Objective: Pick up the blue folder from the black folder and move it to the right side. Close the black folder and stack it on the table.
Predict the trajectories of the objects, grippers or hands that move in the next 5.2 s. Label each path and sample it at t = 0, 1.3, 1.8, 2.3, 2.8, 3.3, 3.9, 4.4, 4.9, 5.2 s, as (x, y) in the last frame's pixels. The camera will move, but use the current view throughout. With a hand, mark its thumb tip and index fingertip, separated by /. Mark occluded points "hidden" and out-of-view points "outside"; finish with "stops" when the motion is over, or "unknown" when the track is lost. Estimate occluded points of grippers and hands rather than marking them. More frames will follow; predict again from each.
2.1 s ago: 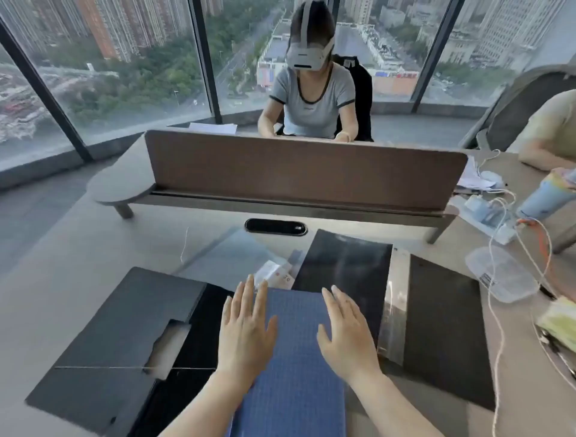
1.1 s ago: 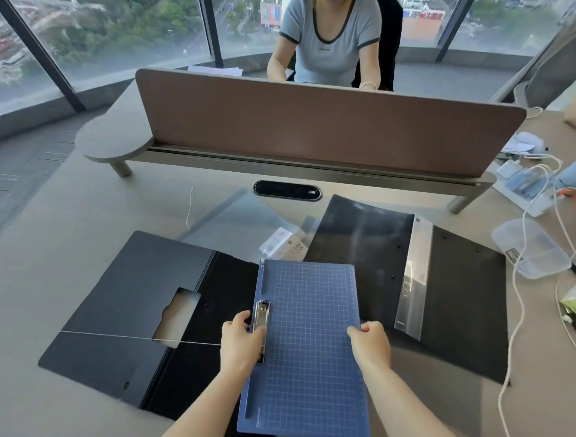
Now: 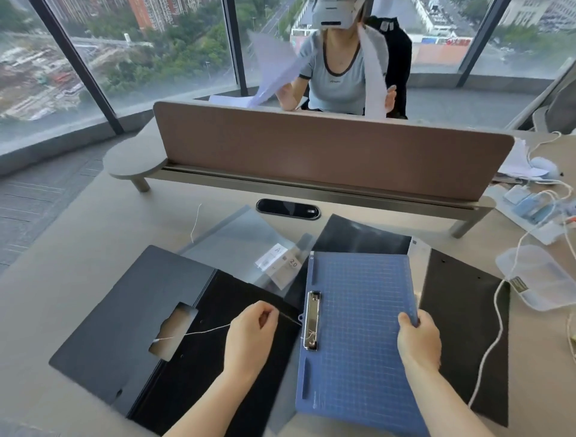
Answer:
blue clipboard folder: (360, 335) (351, 344) (351, 344) (351, 344) (351, 344) (351, 344) (351, 344) hidden hidden hidden
black folder with spine cutout: (176, 342) (176, 342) (175, 347) (193, 352) (198, 313) (222, 281) (293, 296) (350, 341) (347, 349) (348, 346)
left hand: (274, 311)/(280, 316) (230, 325)/(216, 301) (205, 328)/(188, 319) (196, 307)/(187, 306) (177, 266)/(174, 270) (199, 252)/(186, 233) (255, 275)/(250, 270) (300, 323)/(299, 305) (297, 330)/(290, 313) (304, 326)/(299, 320)
right hand: (408, 313)/(404, 316) (302, 324)/(298, 309) (277, 333)/(275, 313) (280, 331)/(280, 311) (254, 311)/(259, 300) (294, 278)/(291, 259) (348, 282)/(343, 276) (389, 327)/(396, 320) (385, 334)/(400, 323) (392, 330)/(399, 318)

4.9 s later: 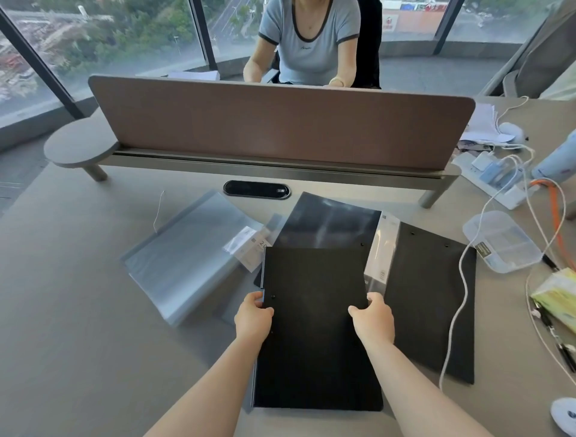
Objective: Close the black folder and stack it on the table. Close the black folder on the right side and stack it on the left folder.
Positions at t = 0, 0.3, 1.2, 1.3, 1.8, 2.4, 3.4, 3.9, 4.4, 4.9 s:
black folder with spine cutout: (316, 324) (319, 321) (226, 346) (226, 344) (217, 340) stops
black folder with labeled spine: (383, 270) (383, 270) (383, 270) (383, 270) (383, 270) (383, 270) (378, 267) (384, 267) (353, 268) (266, 262)
left hand: (267, 311)/(261, 294) (275, 306)/(271, 300) (180, 328)/(174, 325) (177, 329)/(167, 324) (256, 292)/(256, 279) (365, 293)/(347, 256) (374, 285)/(350, 248) (387, 265)/(352, 226) (334, 239)/(326, 258) (223, 233)/(224, 234)
right hand: (354, 306)/(368, 294) (360, 303)/(367, 290) (268, 322)/(272, 318) (268, 323)/(274, 312) (331, 278)/(329, 268) (381, 234)/(388, 216) (384, 200)/(388, 203) (388, 182)/(392, 186) (323, 158)/(335, 153) (313, 231)/(333, 211)

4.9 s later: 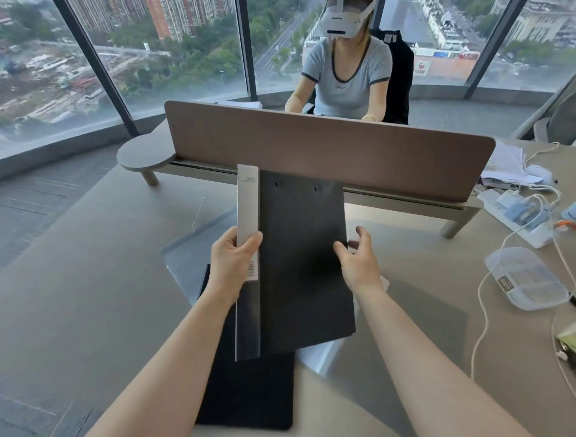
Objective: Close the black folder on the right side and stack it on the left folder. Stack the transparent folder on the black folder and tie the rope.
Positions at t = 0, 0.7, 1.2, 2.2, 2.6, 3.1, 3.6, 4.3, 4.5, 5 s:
black folder with labeled spine: (293, 261) (249, 338) (246, 349) (235, 350) stops
transparent folder with string tie: (207, 257) (207, 257) (207, 257) (207, 257) (207, 257) (227, 248) (244, 230) (265, 211) (263, 203) (280, 218)
left hand: (260, 232)/(260, 233) (211, 301)/(209, 304) (202, 318)/(195, 305) (290, 291)/(282, 265) (299, 295)/(286, 261) (291, 309)/(286, 280) (278, 302)/(282, 271) (267, 268)/(264, 258) (263, 241)/(250, 219) (256, 209)/(246, 203)
right hand: (337, 241)/(356, 226) (286, 328)/(290, 320) (294, 338)/(288, 336) (299, 261)/(306, 244) (292, 247)/(295, 235) (289, 242)/(291, 245) (300, 222)/(300, 226) (306, 207)/(305, 213) (306, 198)/(304, 204) (284, 153)/(285, 158)

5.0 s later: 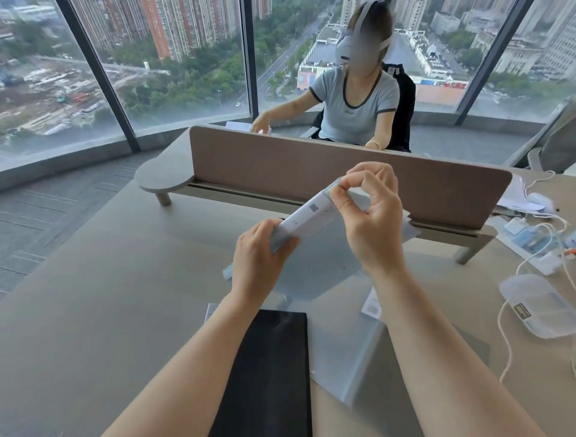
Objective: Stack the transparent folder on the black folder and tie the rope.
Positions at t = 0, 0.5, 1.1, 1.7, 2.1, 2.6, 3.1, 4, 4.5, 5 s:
transparent folder with string tie: (320, 248) (308, 265) (279, 359) (258, 391) (252, 393) (256, 390) (256, 390) (256, 390) (248, 394) (236, 378)
left hand: (293, 238)/(283, 232) (271, 250)/(265, 267) (236, 319)/(240, 335) (226, 367)/(209, 347) (286, 402)/(282, 354) (287, 402)/(283, 354) (287, 399)/(281, 356) (283, 398)/(278, 354) (260, 386)/(252, 360) (339, 364)/(330, 333)
right hand: (335, 188)/(335, 192) (360, 228)/(374, 199) (331, 342)/(326, 340) (309, 380)/(317, 381) (306, 382)/(317, 384) (313, 380)/(312, 389) (287, 383)/(288, 388) (304, 353)/(309, 355) (307, 370)/(304, 368) (374, 334)/(369, 320)

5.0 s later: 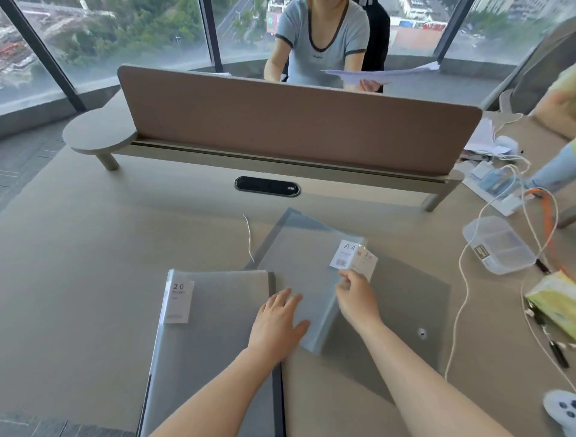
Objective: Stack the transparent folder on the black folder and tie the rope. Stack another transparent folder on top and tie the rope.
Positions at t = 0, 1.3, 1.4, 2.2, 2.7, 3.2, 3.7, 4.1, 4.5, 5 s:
transparent folder with string tie: (342, 293) (348, 292) (350, 287) (389, 254) (347, 249) (307, 301) (289, 331) (284, 330) stops
left hand: (308, 317)/(300, 289) (352, 293)/(339, 261) (355, 289)/(338, 256) (365, 242)/(376, 216) (314, 218)/(318, 215) (268, 263)/(266, 267) (253, 310)/(244, 296) (308, 345)/(305, 305) (308, 347)/(307, 305) (306, 346)/(299, 305)
right hand: (343, 285)/(339, 272) (369, 232)/(369, 236) (369, 228)/(370, 233) (380, 175)/(389, 185) (390, 207)/(407, 186) (346, 288)/(354, 292) (328, 323)/(328, 324) (328, 327)/(343, 334) (342, 311)/(339, 322) (309, 320)/(310, 327)

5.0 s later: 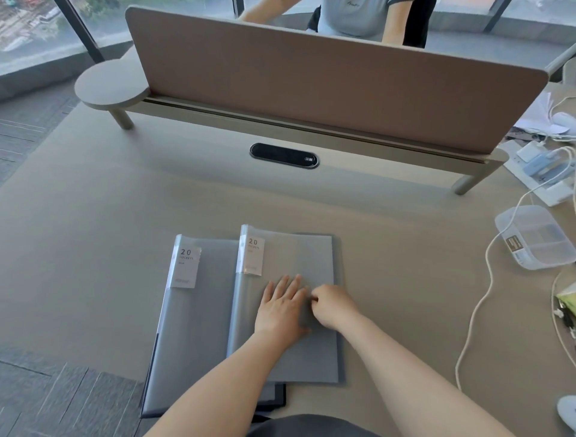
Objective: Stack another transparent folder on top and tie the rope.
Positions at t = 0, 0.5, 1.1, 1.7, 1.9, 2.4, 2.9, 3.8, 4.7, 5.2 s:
transparent folder with string tie: (288, 305) (288, 305) (288, 305) (291, 311) (292, 311) (229, 314) (225, 319) (219, 321) (221, 321) (236, 314)
left hand: (309, 324)/(306, 283) (312, 325)/(306, 282) (306, 319)/(298, 281) (256, 283)/(240, 280) (251, 277)/(242, 275) (178, 280)/(179, 276) (172, 291)/(172, 286) (169, 288)/(168, 279) (194, 285)/(191, 300) (203, 280)/(203, 284)
right hand: (314, 299)/(314, 306) (345, 304)/(347, 316) (337, 278)/(340, 282) (348, 302)/(344, 306) (347, 304)/(342, 308) (291, 306)/(287, 310) (283, 310)/(283, 310) (277, 317)/(277, 318) (280, 313)/(284, 313) (291, 303)/(288, 302)

